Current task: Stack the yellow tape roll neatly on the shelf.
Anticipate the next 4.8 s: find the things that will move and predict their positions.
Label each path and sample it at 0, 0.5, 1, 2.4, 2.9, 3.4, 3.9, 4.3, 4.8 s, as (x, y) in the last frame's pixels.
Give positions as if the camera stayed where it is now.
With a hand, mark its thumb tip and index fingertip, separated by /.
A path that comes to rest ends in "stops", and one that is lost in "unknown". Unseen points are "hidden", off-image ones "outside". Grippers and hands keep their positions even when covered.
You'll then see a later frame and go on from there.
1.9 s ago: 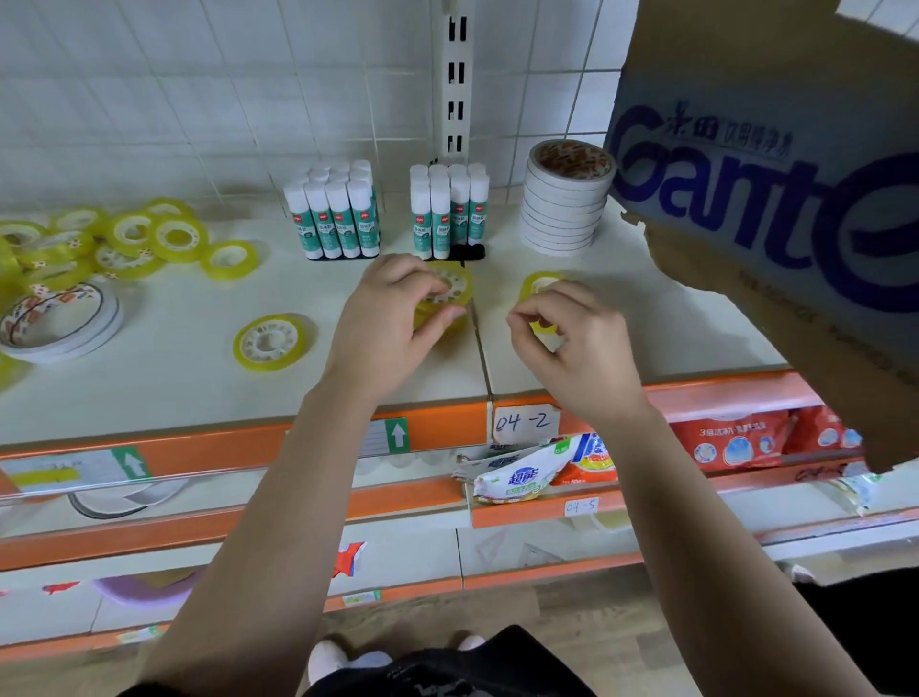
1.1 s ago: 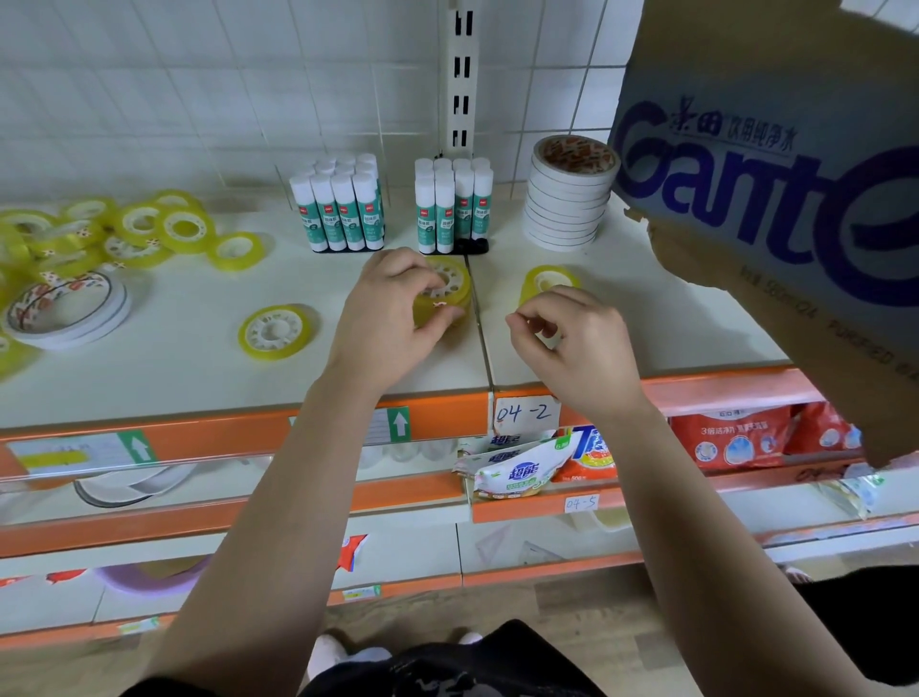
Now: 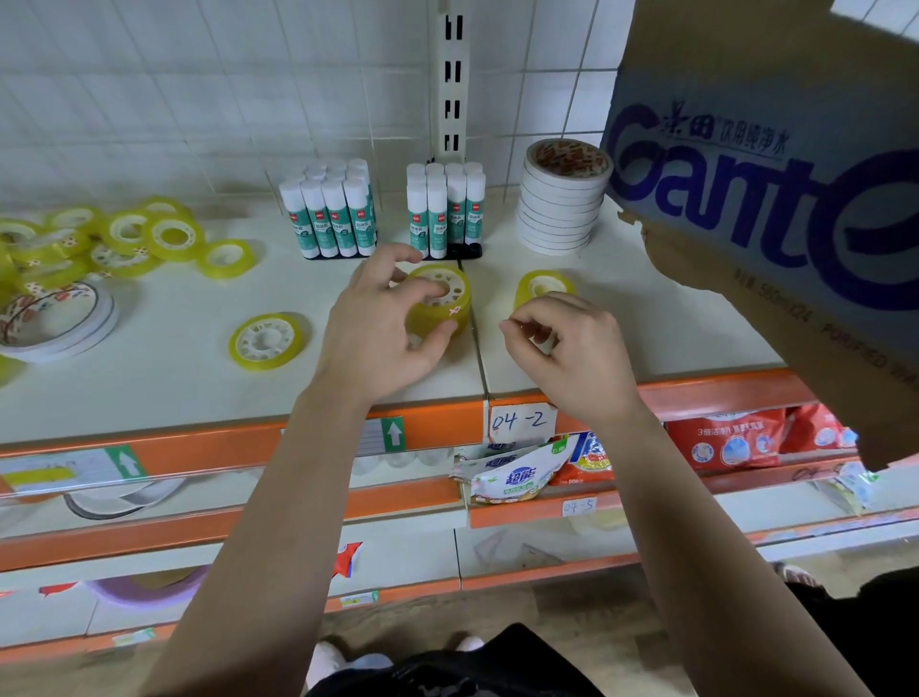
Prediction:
white double-sided tape roll: (49, 316) (49, 316) (49, 316) (42, 314) (43, 326) (118, 303) (161, 276) (341, 227) (584, 140)
white double-sided tape roll: (62, 333) (62, 333) (62, 333) (62, 333) (62, 333) (73, 323) (85, 298) (249, 242) (443, 182)
yellow tape roll with white core: hidden hidden outside outside (11, 360) outside outside outside hidden
left hand: (454, 322)/(438, 301) (453, 317)/(438, 307) (390, 288)/(388, 269) outside outside (66, 350)/(74, 339) (67, 329)/(76, 325) (241, 279)/(247, 274) (452, 218)/(450, 213)
right hand: (511, 319)/(518, 334) (510, 317)/(518, 333) (469, 281)/(466, 289) (36, 352)/(44, 341) (46, 352)/(73, 346) (132, 331)/(147, 321) (183, 306)/(189, 295) (360, 265)/(359, 250) (586, 176)/(586, 163)

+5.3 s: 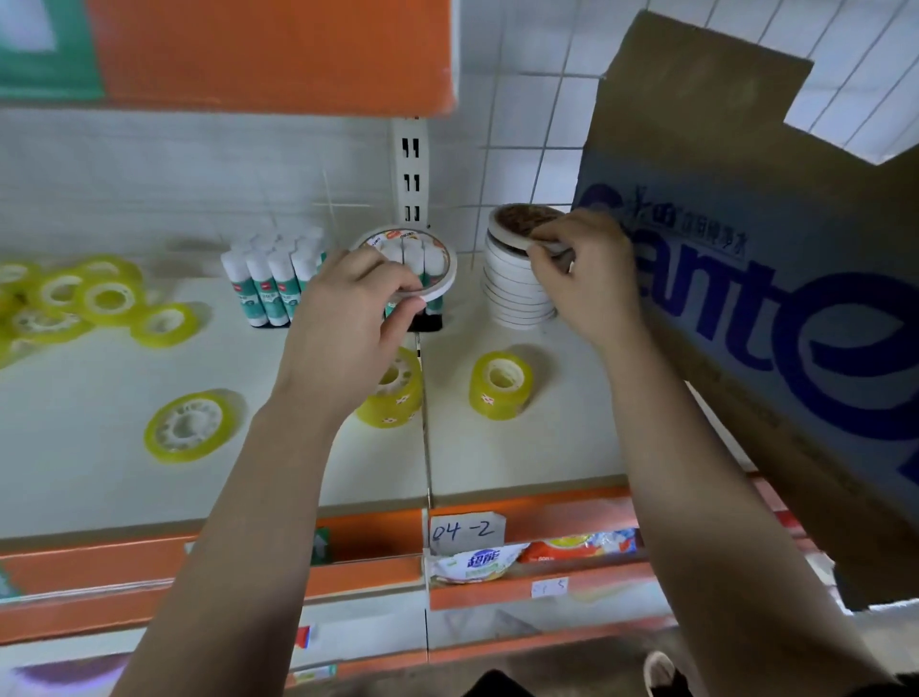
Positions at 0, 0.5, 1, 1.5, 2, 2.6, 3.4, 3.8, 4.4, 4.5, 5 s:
white double-sided tape roll: (530, 227) (529, 230) (530, 232) (547, 243) (547, 243) (547, 243) (547, 243) hidden hidden hidden hidden
white double-sided tape roll: (405, 263) (409, 263) (413, 259) (536, 206) (537, 222) (537, 222) (540, 222) (530, 222) stops
left hand: (409, 296)/(407, 289) (414, 295)/(411, 286) (416, 291)/(415, 281) (537, 235)/(528, 229) (543, 248)/(538, 230) (532, 248)/(536, 227) (522, 252)/(525, 220) (362, 280)/(370, 260) outside outside outside
right hand: (540, 247)/(537, 240) (525, 259)/(533, 248) (526, 266)/(535, 240) (578, 304)/(570, 292) (576, 323)/(564, 312) (577, 325)/(565, 311) (574, 320)/(564, 305) (478, 270)/(467, 252) (11, 342)/(3, 327) outside outside

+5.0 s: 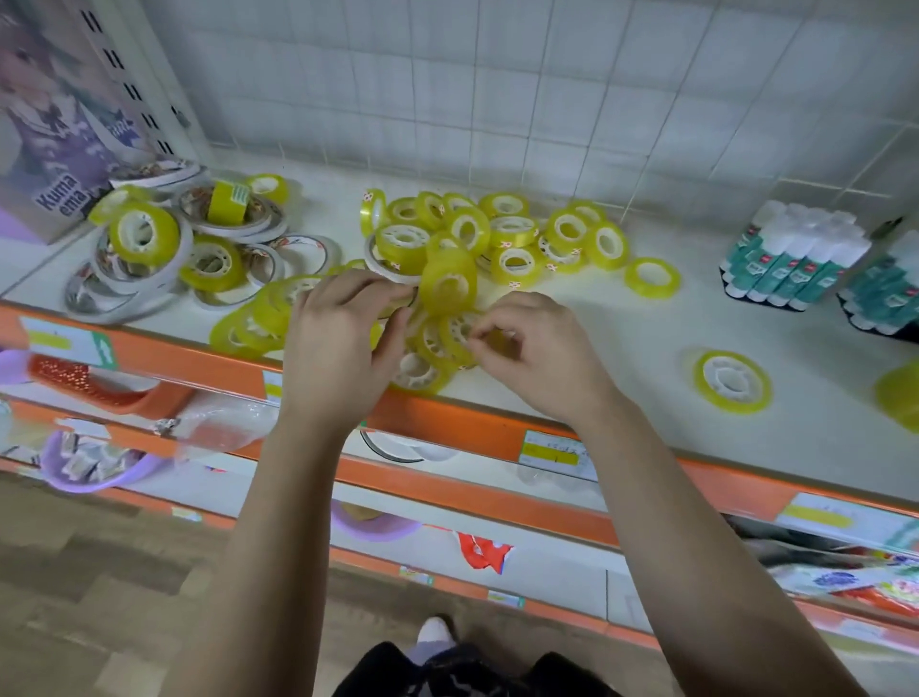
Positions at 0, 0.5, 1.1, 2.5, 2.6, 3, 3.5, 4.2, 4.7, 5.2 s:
yellow tape roll with white core: (471, 336) (492, 332) (584, 336) outside outside outside outside outside outside outside
yellow tape roll with white core: (418, 368) (424, 366) (451, 340) (787, 360) (795, 364) (803, 369) (803, 367) (809, 358) (823, 362) (822, 367)
left hand: (401, 308)/(404, 292) (434, 341)/(435, 334) (473, 365)/(453, 351) (881, 401)/(820, 382) (894, 404)/(830, 383) (915, 408)/(845, 386) outside/(850, 386) outside/(855, 375) outside/(871, 382) outside/(872, 386)
right hand: (468, 340)/(470, 342) (480, 345)/(486, 336) (568, 345)/(574, 342) outside outside outside outside outside outside outside

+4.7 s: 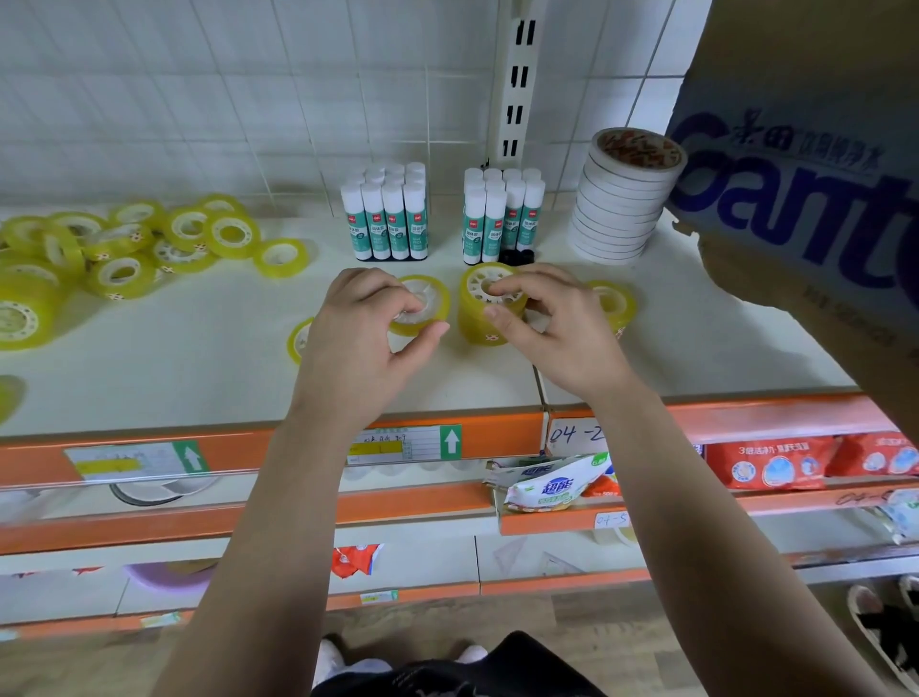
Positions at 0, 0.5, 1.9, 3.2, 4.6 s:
yellow tape roll with white core: (416, 303) (415, 308) (492, 280) hidden hidden
yellow tape roll with white core: outside outside outside outside (128, 377)
left hand: (440, 318)/(412, 313) (440, 322)/(413, 316) (511, 301)/(494, 279) (241, 322)/(238, 315) outside
right hand: (489, 305)/(489, 287) (480, 319)/(488, 284) (559, 329)/(552, 337) (356, 292)/(350, 299) outside

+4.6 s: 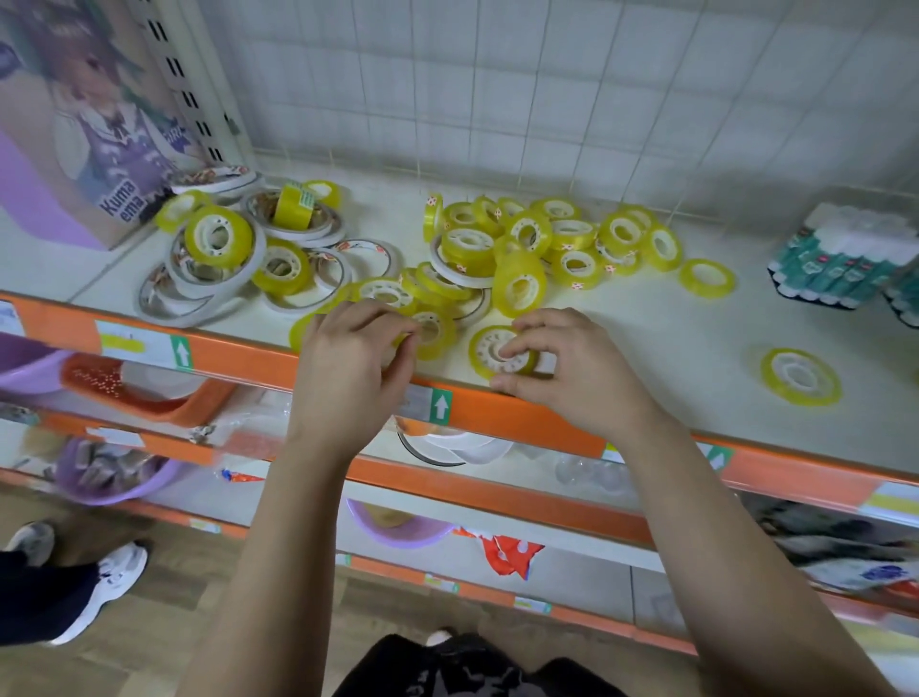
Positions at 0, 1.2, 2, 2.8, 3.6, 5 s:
yellow tape roll with white core: (501, 352) (715, 344) outside outside outside hidden
yellow tape roll with white core: (383, 299) (608, 307) outside outside outside outside
left hand: (410, 332)/(413, 329) (589, 325)/(568, 315) outside outside/(914, 385) outside outside
right hand: (490, 384)/(498, 359) (677, 364)/(685, 355) outside outside outside outside

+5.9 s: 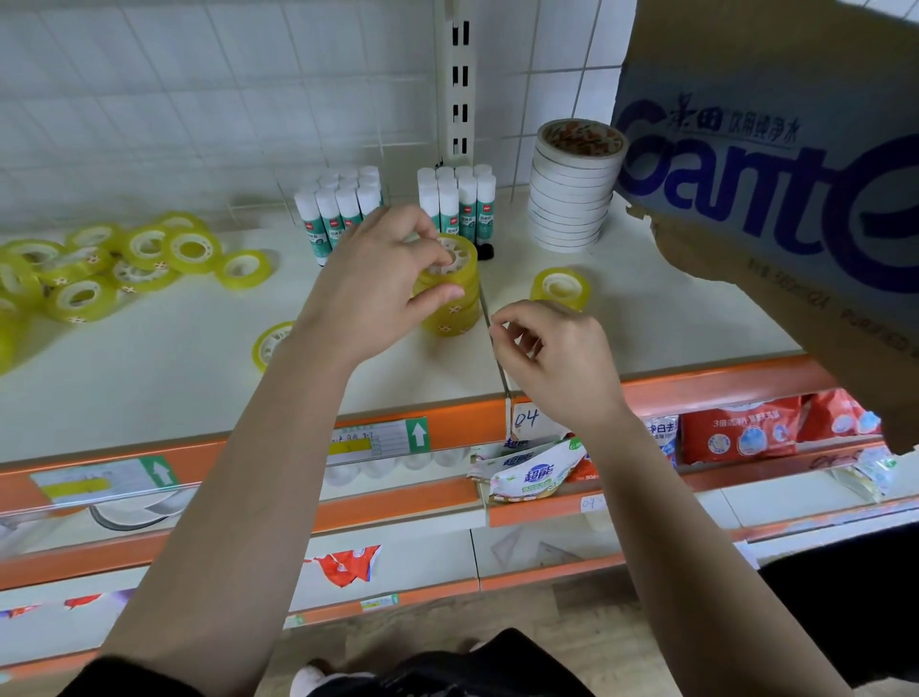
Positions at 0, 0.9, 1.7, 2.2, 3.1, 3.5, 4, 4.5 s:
small yellow tape roll: hidden outside outside outside outside outside (111, 330) (450, 274)
yellow tape roll with white core: hidden hidden outside outside outside outside outside (290, 278)
left hand: (456, 287)/(439, 260) (346, 279)/(337, 253) outside outside outside outside outside (293, 306)/(296, 290)
right hand: (502, 326)/(495, 326) (423, 273)/(419, 277) outside outside outside outside (80, 353)/(121, 345) (415, 274)/(427, 269)

